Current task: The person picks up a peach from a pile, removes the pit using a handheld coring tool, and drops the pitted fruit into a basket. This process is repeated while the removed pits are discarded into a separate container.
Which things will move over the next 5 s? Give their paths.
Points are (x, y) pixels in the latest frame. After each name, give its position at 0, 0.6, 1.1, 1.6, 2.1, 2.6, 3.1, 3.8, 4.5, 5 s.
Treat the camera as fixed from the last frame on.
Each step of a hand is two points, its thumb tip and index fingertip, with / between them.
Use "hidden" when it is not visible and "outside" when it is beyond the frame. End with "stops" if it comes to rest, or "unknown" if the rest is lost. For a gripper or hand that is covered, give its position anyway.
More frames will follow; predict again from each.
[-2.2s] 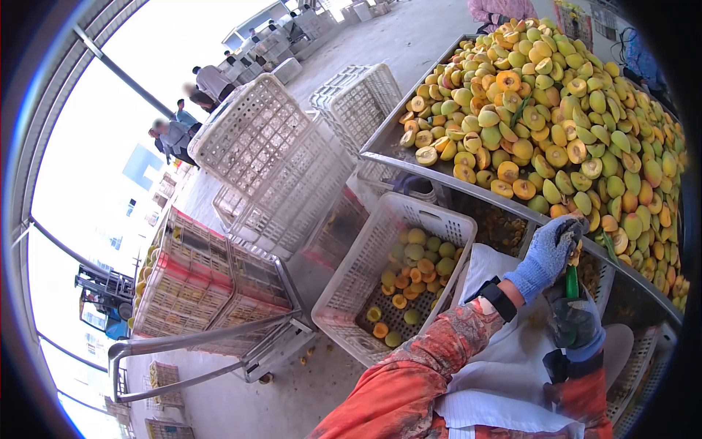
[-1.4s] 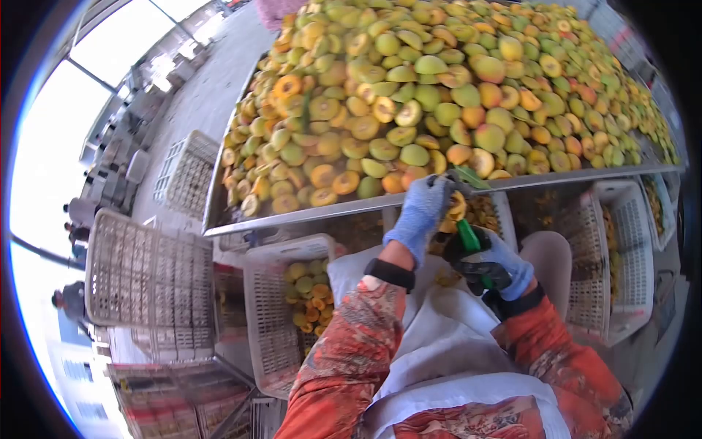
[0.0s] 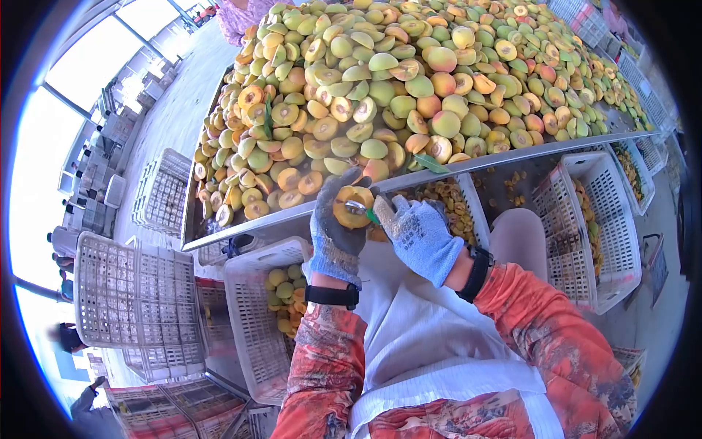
green-handled coring tool: (373, 215) (365, 238) (375, 254) (423, 207) (443, 203) (369, 241) (372, 268) (386, 265) (394, 271) (421, 238)
peach half: (353, 206) (346, 220) (348, 220) hidden hidden hidden hidden hidden hidden hidden
peach half: (310, 182) (310, 182) (310, 182) (310, 182) (313, 179) (347, 229) (355, 254) (360, 232) (377, 246) (403, 212)
left hand: (327, 184)/(353, 175) (343, 205)/(346, 190) (328, 198)/(346, 189) (274, 211)/(269, 203) (314, 184)/(298, 168) (326, 217)/(340, 201) (351, 238)/(355, 221) (352, 223)/(351, 212) (365, 222)/(368, 217) (398, 181)/(413, 187)
right hand: (393, 227)/(384, 202) (382, 249)/(372, 228) (376, 265)/(366, 243) (426, 219)/(428, 200) (440, 218)/(444, 193) (369, 257)/(381, 241) (373, 281)/(372, 278) (384, 286)/(384, 264) (395, 301)/(384, 277) (432, 259)/(404, 245)

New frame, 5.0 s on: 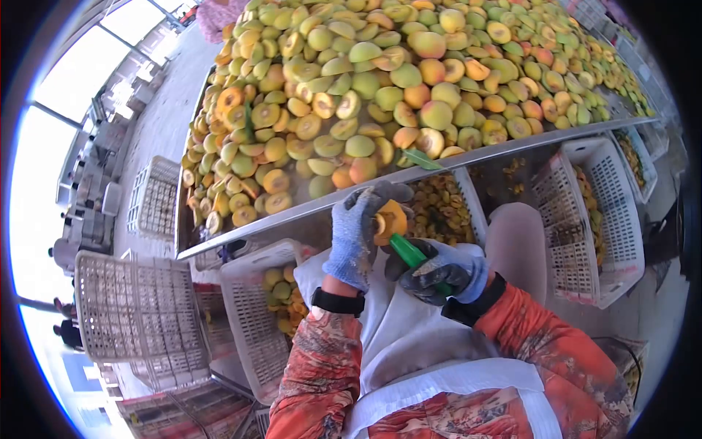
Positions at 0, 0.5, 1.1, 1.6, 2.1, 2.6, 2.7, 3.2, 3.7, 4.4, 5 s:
green-handled coring tool: (407, 251) (447, 196) (439, 237) (402, 245) (370, 256) (383, 279) (395, 260) (425, 281) (425, 263) (410, 229) (439, 204)
peach half: (388, 222) (330, 212) hidden hidden hidden hidden hidden hidden hidden hidden hidden
peach half: (279, 202) (279, 202) (288, 209) (301, 218) (343, 247) (356, 252) (367, 240) (399, 249) (405, 230) (392, 214) (330, 217)
left hand: (381, 188)/(399, 192) (311, 189)/(326, 183) (289, 196)/(275, 188) (282, 208)/(307, 192) (309, 229)/(327, 210) (348, 253)/(331, 226) (344, 228)/(352, 211) (387, 232)/(388, 215) (390, 201)/(405, 197) (389, 188)/(401, 190) (305, 191)/(334, 187)
right hand: (419, 275)/(390, 258) (435, 218)/(439, 212) (443, 245)/(454, 241) (398, 267)/(407, 241) (386, 278)/(383, 244) (373, 310)/(369, 286) (388, 292)/(387, 271) (427, 314)/(417, 302) (429, 292)/(410, 284) (401, 257)/(395, 243) (433, 221)/(439, 207)

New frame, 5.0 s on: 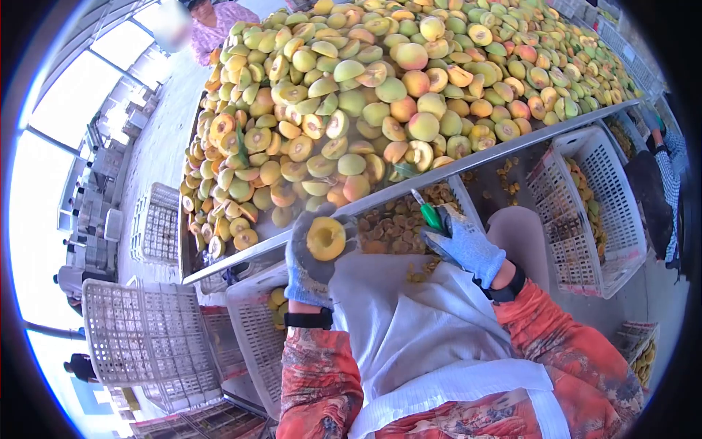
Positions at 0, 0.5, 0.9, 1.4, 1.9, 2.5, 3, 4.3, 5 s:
green-handled coring tool: (431, 216) (413, 243) (401, 245) (335, 279) (339, 297) (362, 278) (356, 306) (389, 234) (352, 280)
peach half: (282, 194) (274, 201) (266, 207) (307, 272) (313, 292) (325, 284) (344, 275) (371, 252) (333, 268)
left hand: (300, 215)/(327, 209) (268, 198)/(261, 205) (271, 208)/(262, 195) (283, 264)/(304, 251) (288, 279)/(293, 265) (314, 269)/(306, 253) (327, 257)/(324, 244) (371, 241)/(369, 225) (309, 251)/(329, 238)
right hand: (426, 234)/(432, 219) (413, 261)/(420, 244) (401, 264)/(404, 245) (345, 297)/(343, 267) (356, 313)/(350, 287) (369, 294)/(366, 276) (359, 333)/(356, 315) (387, 251)/(387, 228) (377, 293)/(359, 270)

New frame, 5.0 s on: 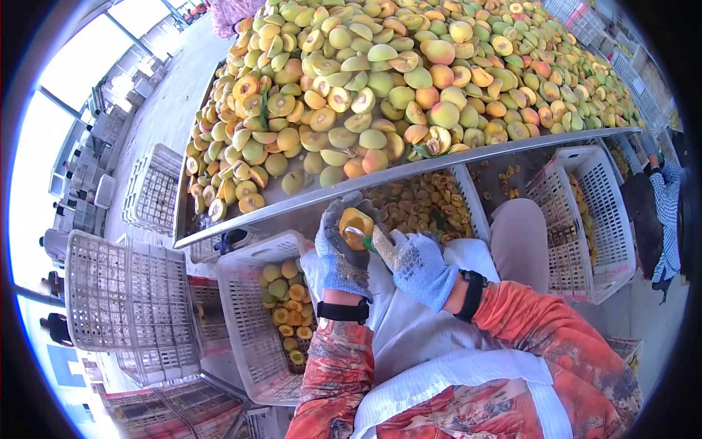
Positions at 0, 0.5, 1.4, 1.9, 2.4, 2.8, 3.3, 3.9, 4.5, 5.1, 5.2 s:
green-handled coring tool: (370, 244) (579, 72) (442, 188) (398, 221) (421, 227) (425, 234) (457, 230) (436, 214) (413, 208) (400, 257) (401, 259)
peach half: hidden hidden (286, 165) (378, 205) (406, 202) (412, 208) (381, 202) hidden hidden hidden hidden
peach half: hidden hidden hidden hidden hidden hidden hidden hidden (386, 210) (375, 245) (377, 248)
left hand: (332, 206)/(353, 196) (247, 263)/(243, 255) (279, 160)/(286, 155) (354, 184)/(372, 183) (392, 182)/(399, 174) (405, 189)/(407, 181) (360, 175)/(384, 182) (302, 143)/(291, 145) (387, 207)/(381, 192) (351, 223)/(371, 213) (355, 226)/(375, 216)
right hand: (393, 260)/(379, 233) (580, 112)/(529, 38) (441, 202)/(441, 181) (399, 238)/(407, 216) (425, 237)/(414, 253) (435, 238)/(416, 235) (454, 198)/(434, 247) (439, 229)/(448, 215) (407, 227)/(409, 215) (410, 269)/(411, 247) (411, 272)/(412, 246)

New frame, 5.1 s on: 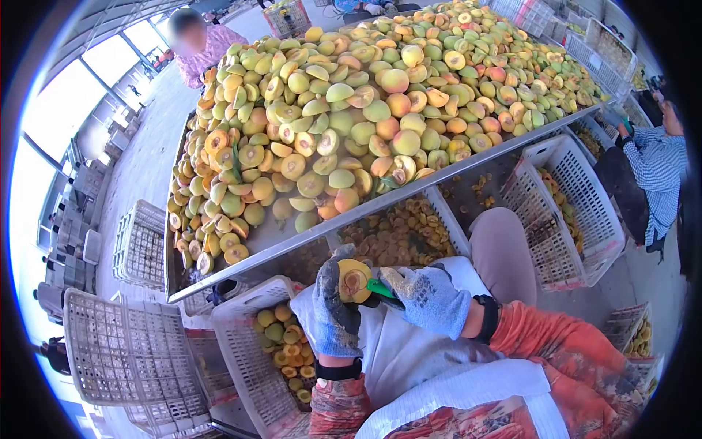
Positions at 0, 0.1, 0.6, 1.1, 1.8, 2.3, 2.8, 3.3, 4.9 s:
green-handled coring tool: (380, 289) (381, 290) (395, 301) (388, 281) (366, 304) (369, 290) (367, 279) (397, 226) (347, 292)
peach half: (353, 281) (356, 284) (370, 289) (375, 275) (351, 262) (353, 260) (351, 250) (347, 223) (330, 268)
left hand: (327, 265)/(345, 252) (331, 267)/(349, 255) (361, 283)/(366, 263) (365, 266)/(359, 254) (341, 259)/(339, 252) (343, 233)/(344, 232) (331, 221)/(341, 217) (348, 217)/(340, 200) (302, 259)/(312, 244)
right hand: (390, 298)/(388, 278) (392, 300)/(389, 276) (403, 316)/(398, 289) (409, 293)/(398, 266) (372, 337)/(366, 320) (375, 321)/(361, 302) (379, 302)/(362, 296) (389, 235)/(389, 231) (356, 302)/(349, 278)

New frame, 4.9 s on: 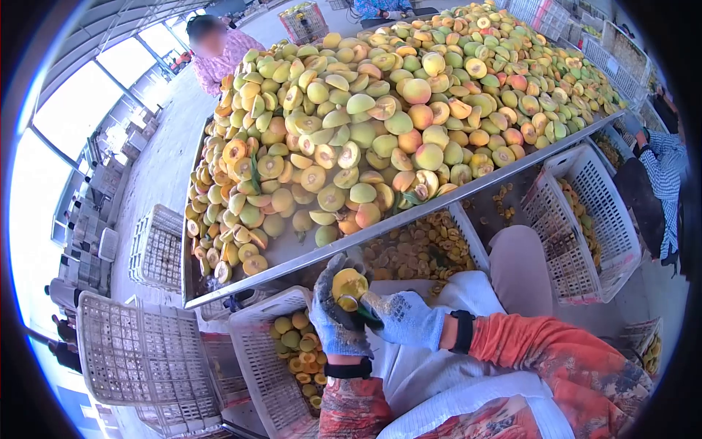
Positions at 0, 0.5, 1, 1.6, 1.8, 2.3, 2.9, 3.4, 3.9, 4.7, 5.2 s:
green-handled coring tool: (366, 312) (446, 259) (405, 277) (400, 311) (399, 327) (422, 296) (414, 299) (421, 290) (405, 314) (412, 298) (421, 277)
greenish peach half: hidden hidden (333, 264) (372, 308) (372, 322) (404, 289) (409, 286) (403, 275) (390, 295) (397, 276) (407, 253)
left hand: (322, 280)/(332, 264) (327, 201)/(308, 199) (316, 248)/(331, 240) (346, 292)/(367, 274) (368, 311)/(357, 285) (406, 279)/(401, 263) (397, 275)/(394, 259) (394, 265)/(394, 252) (379, 276)/(385, 270) (385, 256)/(387, 251) (399, 226)/(407, 227)
right hand: (375, 321)/(369, 297) (442, 271)/(445, 250) (408, 291)/(406, 265) (405, 328)/(407, 302) (399, 346)/(391, 314) (433, 310)/(431, 282) (422, 317)/(421, 299) (423, 311)/(431, 288) (412, 333)/(415, 311) (427, 324)/(424, 316) (426, 301)/(421, 291)

